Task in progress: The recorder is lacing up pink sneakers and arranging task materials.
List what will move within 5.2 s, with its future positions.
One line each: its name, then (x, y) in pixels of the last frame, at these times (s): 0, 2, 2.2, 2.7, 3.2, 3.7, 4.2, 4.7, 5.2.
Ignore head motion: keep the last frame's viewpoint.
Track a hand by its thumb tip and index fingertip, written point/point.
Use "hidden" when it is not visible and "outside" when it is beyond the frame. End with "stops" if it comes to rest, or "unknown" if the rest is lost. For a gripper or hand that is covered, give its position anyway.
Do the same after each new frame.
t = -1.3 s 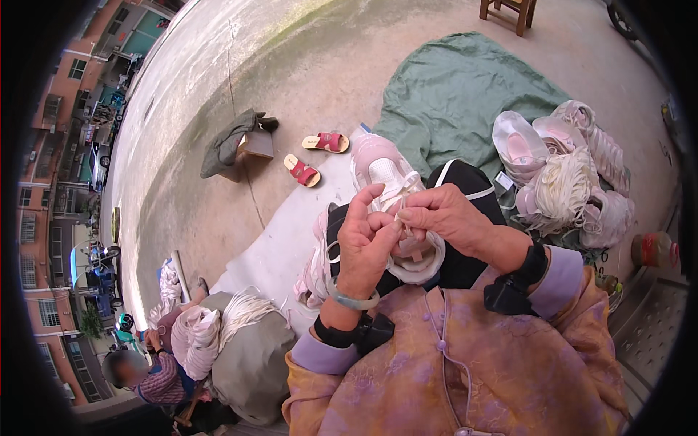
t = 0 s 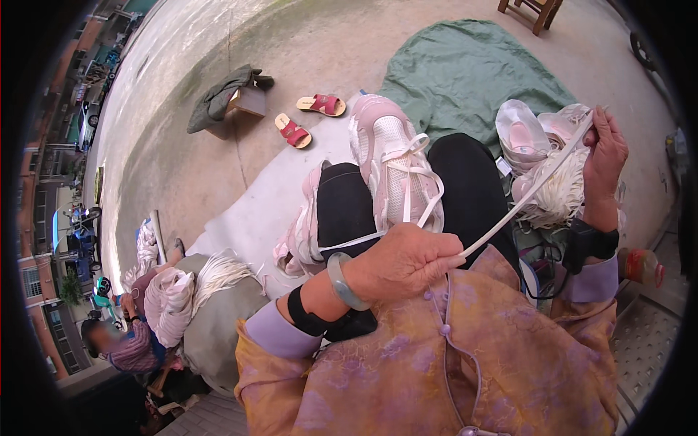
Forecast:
white shoelace: (434, 203) (419, 197) (422, 195) (403, 207) (411, 199) (414, 201) (420, 206) (447, 255) (458, 237)
left hand: (458, 263)/(447, 264) (482, 266)/(479, 261) (487, 275)/(474, 272) (470, 281)/(467, 274) (460, 282)/(454, 278) (470, 283)/(458, 280) (472, 274)/(470, 273) outside/(500, 432) (528, 419)/(526, 388)
right hand: (597, 108)/(590, 109) (385, 131)/(385, 128) (394, 141)/(396, 140) (392, 120)/(395, 116) (426, 139)/(431, 141) (435, 137)/(436, 144) (385, 132)/(411, 138) (386, 135)/(407, 140) (444, 196)/(438, 189)

